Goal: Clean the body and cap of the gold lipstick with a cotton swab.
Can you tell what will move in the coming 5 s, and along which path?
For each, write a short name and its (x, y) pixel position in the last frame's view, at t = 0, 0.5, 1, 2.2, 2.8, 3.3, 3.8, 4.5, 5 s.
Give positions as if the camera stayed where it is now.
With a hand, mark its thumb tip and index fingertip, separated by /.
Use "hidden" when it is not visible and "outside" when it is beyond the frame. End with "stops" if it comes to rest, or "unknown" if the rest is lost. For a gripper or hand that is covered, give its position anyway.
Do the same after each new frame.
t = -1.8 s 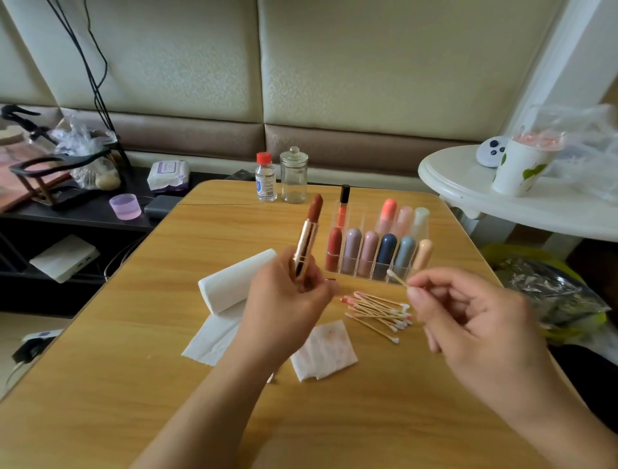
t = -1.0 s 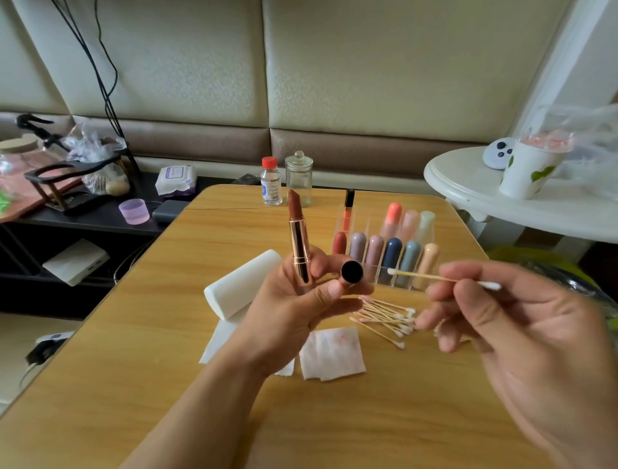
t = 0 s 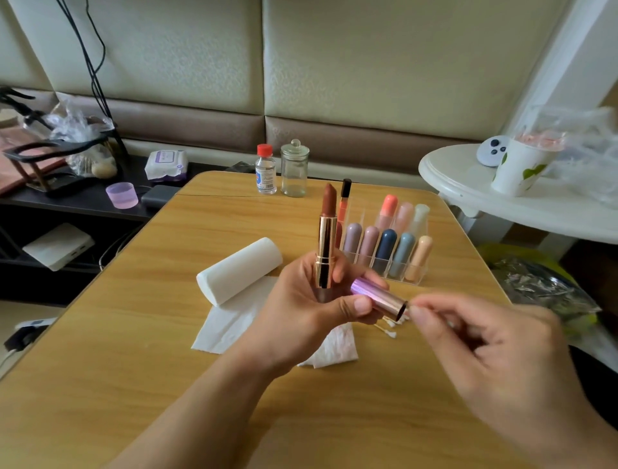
metallic purple lipstick cap: (379, 299) (376, 292) (381, 302) (368, 289) (362, 287) (361, 289) (367, 298) (366, 295) (357, 284)
wooden cotton swab: (408, 310) (406, 310) hidden (398, 302) (407, 307) (405, 309) (401, 312) (395, 310) (391, 308)
left hand: (363, 298)/(336, 278) (364, 296)/(334, 273) (369, 303)/(346, 285) (359, 293)/(334, 276) (361, 288)/(342, 273) (359, 290)/(346, 275) (360, 297)/(340, 283) (359, 295)/(340, 280) (360, 285)/(354, 269)
right hand: (418, 314)/(405, 314) (402, 326)/(409, 348) (408, 312)/(408, 340) (400, 310)/(406, 339) (414, 319)/(413, 341) (412, 321)/(413, 347) (401, 321)/(412, 353) (379, 319)/(394, 350) (388, 314)/(397, 342)

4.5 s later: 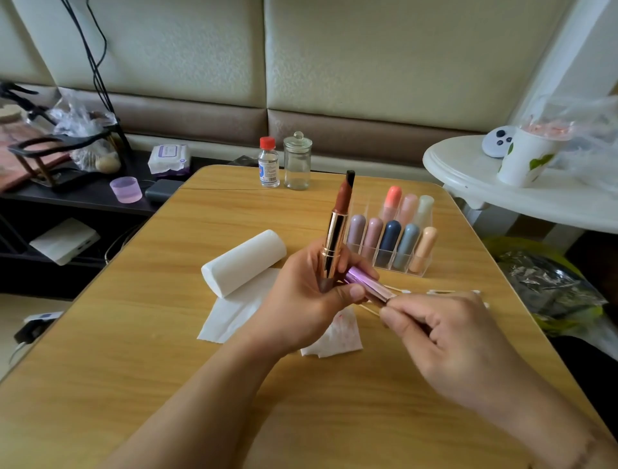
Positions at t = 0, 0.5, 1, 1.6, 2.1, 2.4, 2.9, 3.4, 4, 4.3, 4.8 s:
gold lipstick: (333, 239) (323, 231) (320, 228) (302, 229) (316, 236) (317, 235) (284, 227) (297, 247) (298, 248) (300, 249) (311, 249)
metallic purple lipstick cap: (371, 285) (362, 273) (361, 271) (351, 261) (361, 271) (359, 272) (330, 247) (334, 256) (330, 253) (333, 255) (349, 263)
wooden cotton swab: (399, 300) (395, 298) (403, 294) (424, 305) (413, 294) (409, 291) (387, 288) hidden hidden hidden hidden
wooden cotton swab: hidden hidden hidden hidden hidden hidden hidden hidden (440, 273) (420, 276) (389, 279)
left hand: (363, 286)/(345, 270) (364, 276)/(358, 259) (355, 276)/(335, 263) (344, 271)/(326, 257) (354, 280)/(338, 266) (355, 278)/(338, 266) (328, 256)/(310, 246) (327, 265)/(319, 250) (326, 258)/(320, 248) (330, 262)/(321, 250) (343, 272)/(334, 254)
right hand: (384, 309)/(398, 339) (392, 304)/(401, 332) (410, 304)/(407, 325) (452, 323)/(420, 338) (412, 304)/(404, 314) (420, 296)/(400, 302) (394, 298)/(395, 286) (443, 300)/(443, 296) (442, 284)/(426, 269) (460, 306)/(415, 290) (390, 287)/(388, 291)

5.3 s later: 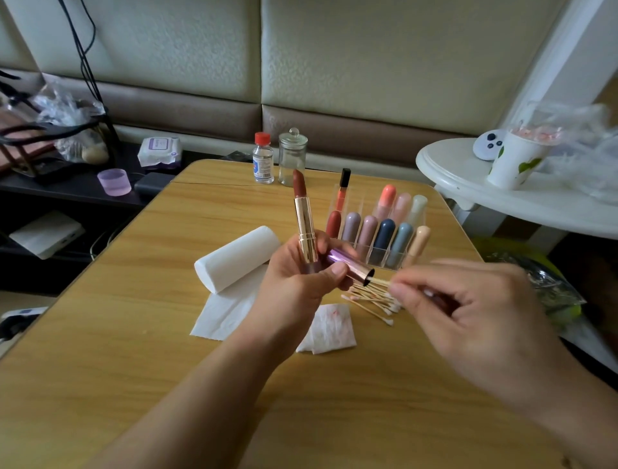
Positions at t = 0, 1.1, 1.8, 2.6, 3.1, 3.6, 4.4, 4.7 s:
gold lipstick: (306, 228) (318, 229) (314, 229) (321, 232) (279, 225) (266, 225) (269, 225) (273, 225)
metallic purple lipstick cap: (351, 267) (366, 271) (362, 271) (362, 273) (326, 244) (316, 237) (320, 238) (323, 240)
wooden cotton swab: (390, 284) (411, 285) (412, 314) (422, 311) (380, 287) hidden hidden hidden
small stained tissue: (327, 330) (327, 330) (327, 330) (327, 330) (327, 330) (327, 330) (345, 367) (368, 410)
left hand: (347, 273)/(336, 256) (359, 276)/(337, 259) (356, 273)/(338, 261) (356, 276)/(344, 264) (322, 253)/(307, 244) (316, 245)/(296, 236) (318, 249)/(300, 236) (321, 250)/(303, 237)
right hand: (393, 289)/(385, 290) (407, 280)/(404, 295) (421, 317)/(411, 328) (439, 317)/(429, 328) (405, 296)/(402, 294) (345, 307)/(349, 300) (356, 417)/(327, 368) outside/(338, 419)

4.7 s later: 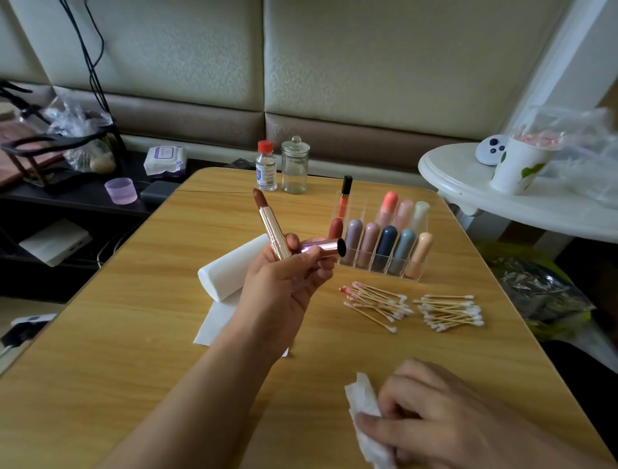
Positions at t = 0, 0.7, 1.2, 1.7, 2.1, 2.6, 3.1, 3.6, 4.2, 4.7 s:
gold lipstick: (274, 234) (302, 240) (307, 243) (307, 239) (312, 240) (305, 239) (327, 243) (321, 243) (318, 244) (328, 250)
metallic purple lipstick cap: (324, 249) (349, 267) (352, 271) (355, 270) (359, 273) (353, 269) (368, 281) (366, 280) (361, 280) (367, 290)
small stained tissue: (369, 421) (412, 273) (406, 274) (405, 281) (400, 279) (381, 280) (387, 300) (388, 293) (384, 287) (389, 293)
left hand: (322, 258)/(304, 246) (345, 275)/(329, 259) (349, 279)/(337, 264) (358, 276)/(358, 266) (359, 279)/(355, 269) (350, 275)/(343, 264) (363, 282)/(355, 268) (358, 284)/(340, 273) (357, 289)/(336, 272) (363, 295)/(341, 279)
right hand: outside/(340, 429) (387, 276)/(383, 270) (381, 272)/(377, 271) (378, 286)/(382, 274) (400, 280)/(400, 264) (383, 280)/(385, 259) (389, 295)/(386, 291) (398, 291)/(404, 295) (392, 306)/(396, 300) (387, 293)/(397, 322)

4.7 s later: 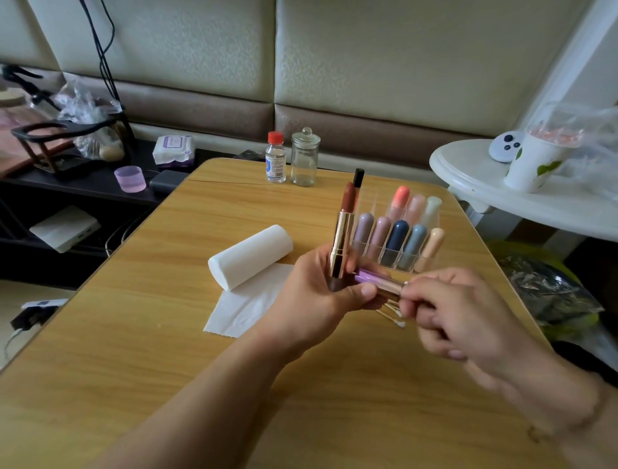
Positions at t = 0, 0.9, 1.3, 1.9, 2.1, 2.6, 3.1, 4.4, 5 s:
gold lipstick: (341, 242) (336, 236) (338, 236) (305, 225) (313, 228) (334, 236) (323, 227) (341, 250) (352, 229)
metallic purple lipstick cap: (380, 283) (379, 277) (380, 274) (357, 248) (363, 255) (420, 253) (390, 272) (406, 277) (419, 280)
small stained tissue: (406, 286) (406, 284) (413, 287) (395, 341) (350, 379) stops
left hand: (375, 289)/(353, 272) (374, 285)/(356, 271) (373, 281)/(360, 267) (357, 260)/(328, 251) (357, 269)/(337, 256) (368, 245)/(382, 264) (312, 220)/(359, 224) (334, 236)/(353, 230) (353, 236)/(348, 226)
right hand: (399, 287)/(410, 316) (408, 279)/(395, 304) (419, 293)/(418, 304) (421, 348)/(421, 369) (386, 366)/(382, 387) (390, 249)/(377, 245) (338, 268)/(368, 285) (367, 268)/(361, 271) (428, 255)/(399, 263)

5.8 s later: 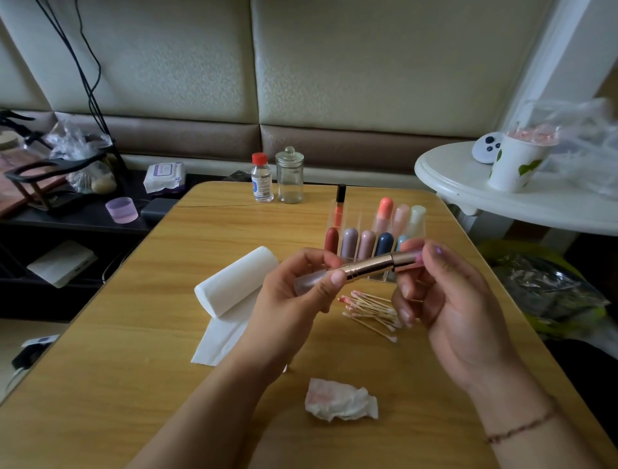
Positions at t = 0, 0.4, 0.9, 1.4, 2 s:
gold lipstick: (343, 274) (350, 283) (378, 270) (435, 217) (420, 240)
metallic purple lipstick cap: (412, 258) (389, 270) (411, 256) (449, 197) (427, 223)
left hand: (346, 277)/(346, 272) (360, 289)/(352, 278) (354, 273)/(354, 272) (350, 270)/(339, 245) (351, 274)/(331, 239)
right hand: (430, 248)/(399, 255) (388, 254)/(372, 268) (390, 269)/(387, 248) (430, 214)/(454, 183) (411, 279)/(440, 212)

